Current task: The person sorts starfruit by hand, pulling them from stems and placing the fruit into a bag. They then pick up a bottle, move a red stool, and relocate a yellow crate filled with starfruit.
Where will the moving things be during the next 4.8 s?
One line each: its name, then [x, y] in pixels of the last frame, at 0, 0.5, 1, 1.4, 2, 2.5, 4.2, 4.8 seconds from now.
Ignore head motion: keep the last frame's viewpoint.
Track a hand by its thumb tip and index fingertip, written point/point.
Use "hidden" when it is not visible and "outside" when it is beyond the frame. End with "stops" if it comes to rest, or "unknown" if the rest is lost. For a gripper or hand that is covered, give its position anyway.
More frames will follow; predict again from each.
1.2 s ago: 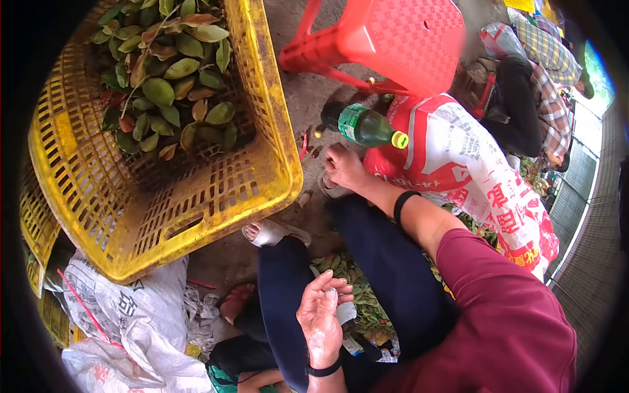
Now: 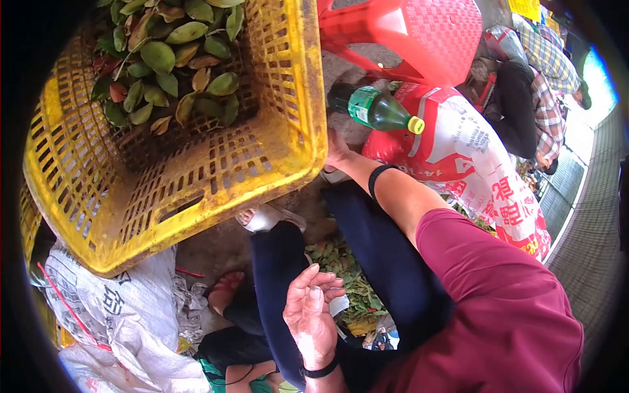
red plastic stool: [408, 37] [408, 37] [408, 37] [421, 11] [434, 9] stops
small yellow-green fruit: hidden hidden [333, 265] [330, 275] hidden hidden [336, 305] hidden
left hand: [313, 290]/[314, 268] [333, 261]/[358, 249] [370, 266]/[381, 259] [341, 267]/[357, 261] [357, 270]/[355, 259] [336, 279]/[338, 265] [317, 344]/[319, 333] [308, 392]/[305, 377]
right hand: [311, 144]/[309, 136] [371, 305]/[358, 296] [435, 114]/[425, 105] [423, 72]/[415, 59] [405, 69]/[407, 68] [382, 67]/[382, 63] [370, 385]/[368, 374] [409, 368]/[398, 328]

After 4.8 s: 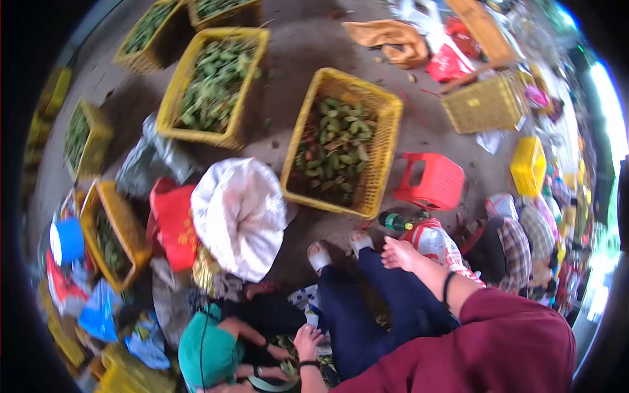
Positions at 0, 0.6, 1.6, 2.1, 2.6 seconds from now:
yellow plastic crate of starfruit and leaves: [342, 142] [344, 137] [378, 109] [399, 108] [392, 98]
left hand: [307, 327]/[307, 324] [319, 351]/[318, 351] [318, 171]/[312, 174] [367, 131]/[355, 141] [229, 173]/[220, 174]
right hand: [387, 237]/[384, 249] [356, 207]/[355, 206] [397, 178]/[394, 179] [421, 167]/[417, 168] [406, 161]/[398, 171]

